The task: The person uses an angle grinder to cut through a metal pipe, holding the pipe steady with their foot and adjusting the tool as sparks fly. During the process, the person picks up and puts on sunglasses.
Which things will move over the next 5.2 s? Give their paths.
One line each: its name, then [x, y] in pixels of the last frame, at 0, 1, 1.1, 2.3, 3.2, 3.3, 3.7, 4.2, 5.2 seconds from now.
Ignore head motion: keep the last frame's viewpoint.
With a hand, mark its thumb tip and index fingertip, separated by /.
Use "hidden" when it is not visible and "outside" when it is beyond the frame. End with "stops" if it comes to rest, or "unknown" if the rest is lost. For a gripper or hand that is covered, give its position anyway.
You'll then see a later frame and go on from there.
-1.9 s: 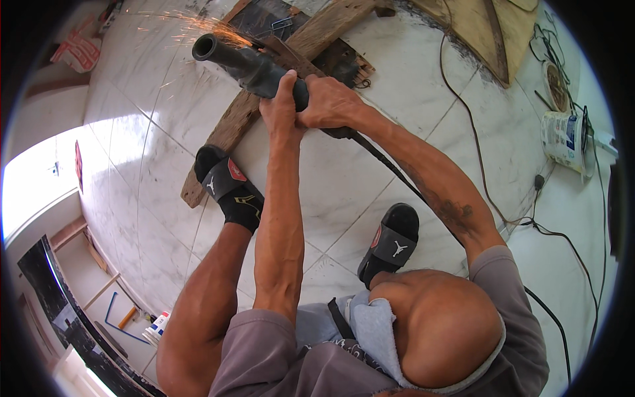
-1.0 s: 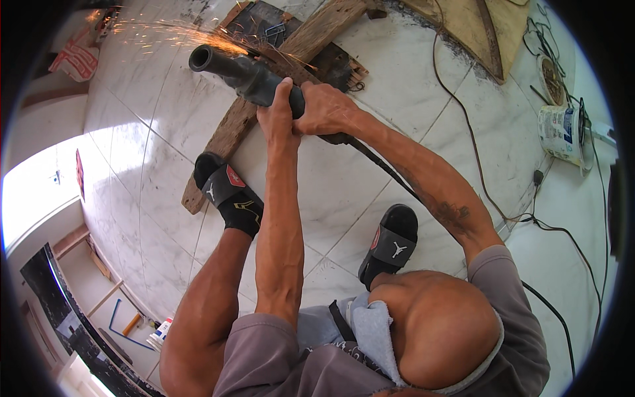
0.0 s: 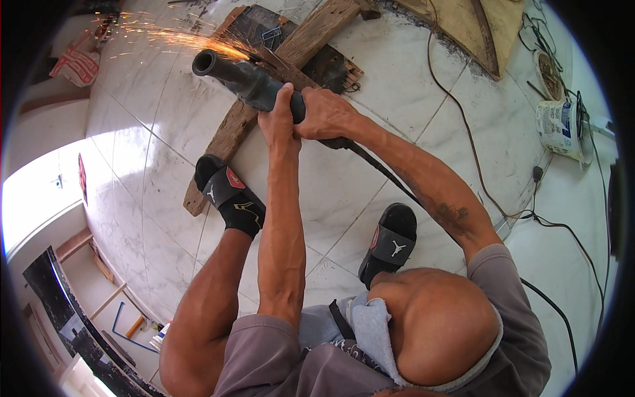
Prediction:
dark teal angle grinder: [262, 90] [264, 92] [266, 92] [276, 98] [275, 100] [272, 95] [260, 89] [253, 84] [230, 71]
left hand: [288, 82]/[284, 85] [290, 84]/[287, 87] [291, 85]/[289, 88] [301, 89]/[296, 92] [300, 90]/[297, 92] [298, 87]/[294, 89] [286, 80]/[283, 84] [278, 76]/[275, 80] [252, 67]/[250, 72]
right hand: [301, 128]/[311, 106] [302, 130]/[314, 108] [302, 130]/[315, 109] [313, 137]/[324, 114] [312, 138]/[324, 117] [309, 135]/[322, 115] [297, 129]/[310, 107] [291, 120]/[302, 104] [245, 121]/[269, 98]

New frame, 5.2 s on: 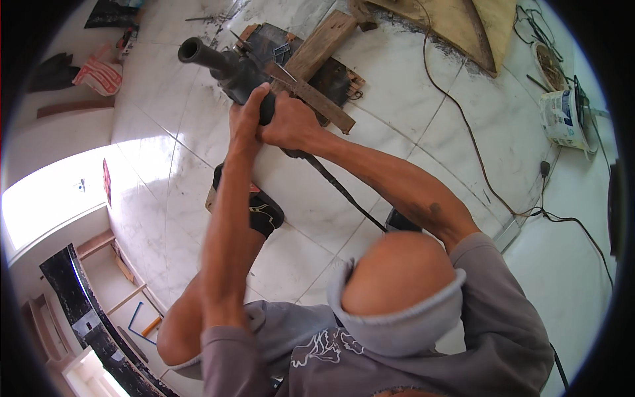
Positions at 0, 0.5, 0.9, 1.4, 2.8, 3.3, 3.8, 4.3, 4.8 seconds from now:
dark teal angle grinder: [247, 85] [264, 29] [269, 23] [257, 49] [277, 95] [204, 100] [217, 97] [241, 97] [257, 94]
left hand: [265, 82]/[265, 86] [280, 8]/[283, 19] [275, 13]/[281, 20] [271, 57]/[271, 52] [263, 157]/[255, 140] [206, 104]/[202, 63] [210, 95]/[206, 74] [236, 91]/[251, 90] [252, 95]/[263, 92]
right hand: [261, 128]/[282, 109] [259, 62]/[279, 50] [250, 53]/[275, 49] [237, 91]/[270, 79] [263, 124]/[287, 119] [202, 149]/[235, 136] [211, 136]/[241, 124] [233, 132]/[261, 125] [239, 126]/[266, 124]

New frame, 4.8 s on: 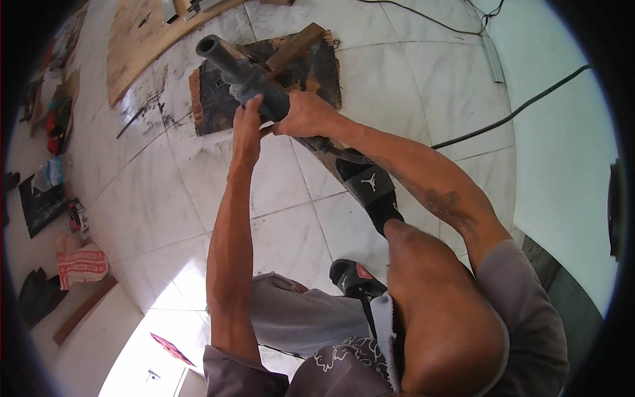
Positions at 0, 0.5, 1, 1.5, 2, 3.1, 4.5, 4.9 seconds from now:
left hand: [263, 96]/[263, 96] [248, 103]/[232, 88] [243, 105]/[229, 91] [249, 106]/[234, 94] [249, 108]/[236, 95] [249, 109]/[236, 95] [250, 110]/[237, 94] [235, 104]/[223, 90]

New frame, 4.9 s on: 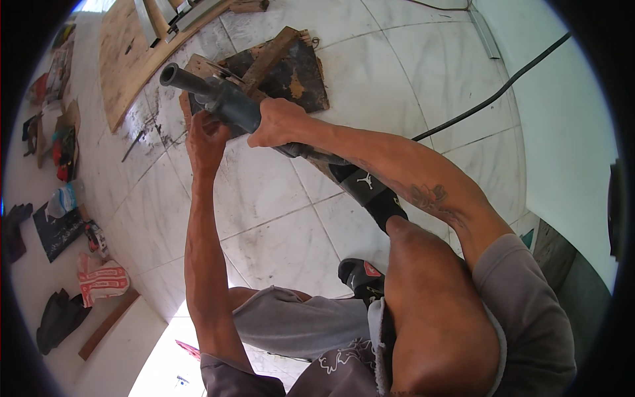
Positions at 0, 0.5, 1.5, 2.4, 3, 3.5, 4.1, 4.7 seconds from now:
dark teal angle grinder: [237, 107] [241, 109] [245, 110] [248, 112] [251, 112] [234, 111] [244, 112] [246, 113]
left hand: [222, 120]/[209, 108] [226, 121]/[214, 108] [231, 122]/[217, 109] [232, 123]/[219, 109] [234, 123]/[222, 109] [221, 122]/[207, 109] [228, 123]/[216, 110] [233, 122]/[220, 110]
right hand: [258, 140]/[273, 123] [260, 142]/[276, 126] [264, 143]/[277, 130] [266, 143]/[281, 133] [268, 143]/[283, 132] [255, 142]/[269, 128] [262, 142]/[277, 131] [265, 144]/[278, 131]

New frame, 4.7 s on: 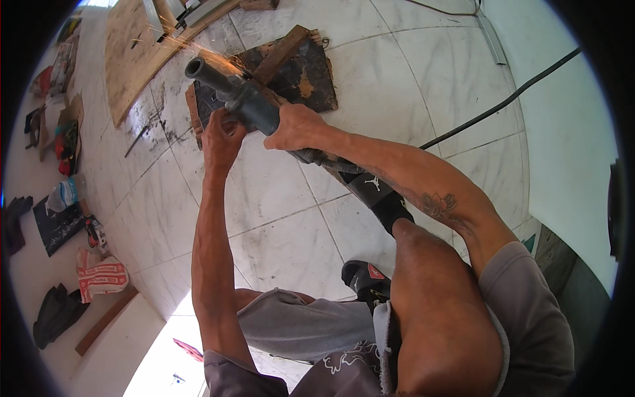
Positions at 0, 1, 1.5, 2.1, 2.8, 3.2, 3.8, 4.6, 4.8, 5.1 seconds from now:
dark teal angle grinder: [256, 110] [260, 113] [261, 113] [241, 105] [362, 27] outside [304, 11] [294, 1] outside outside
wooden plank with nailed crosspiece: [301, 140] [301, 140] [301, 140] [301, 140] [301, 140] [302, 129] [291, 136] [264, 132] [264, 141] [264, 141]
left hand: [242, 119]/[228, 106] [244, 121]/[232, 107] [245, 123]/[232, 108] [226, 115]/[211, 101] [304, 132]/[279, 134] [337, 131]/[301, 134] [317, 147]/[282, 145] [276, 51]/[250, 54] [237, 18]/[215, 23] [184, 10]/[177, 15]
right hand: [274, 141]/[288, 130] [277, 144]/[294, 133] [278, 144]/[295, 133] [261, 135]/[278, 113] [379, 80]/[402, 54] [389, 9]/outside [335, 24]/[333, 3] [329, 6]/outside outside outside

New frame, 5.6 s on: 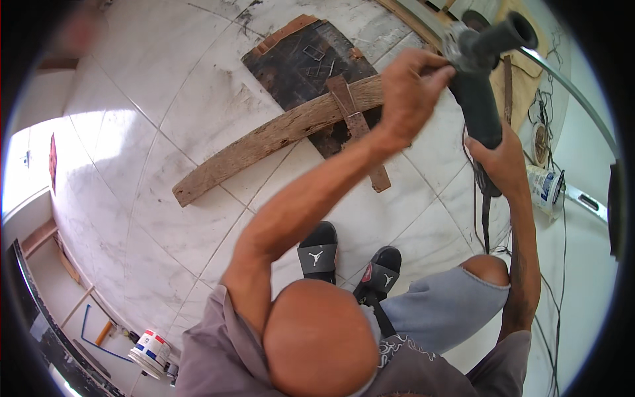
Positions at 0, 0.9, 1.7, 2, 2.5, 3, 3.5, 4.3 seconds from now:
dark teal angle grinder: [476, 99] [446, 88] [433, 120] [443, 125] [437, 124] [434, 124] [413, 116] [303, 107]
left hand: [451, 68]/[443, 60] [429, 95]/[415, 64] [419, 138]/[404, 103] [427, 144]/[417, 109] [422, 142]/[410, 107] [407, 130]/[395, 100] [412, 129]/[391, 111] [333, 111]/[318, 109]
right hand: [471, 136]/[481, 126] [447, 123]/[458, 112] [430, 154]/[437, 140] [441, 160]/[447, 147] [436, 160]/[443, 146] [431, 159]/[439, 145] [411, 150]/[417, 144] [308, 158]/[329, 134]

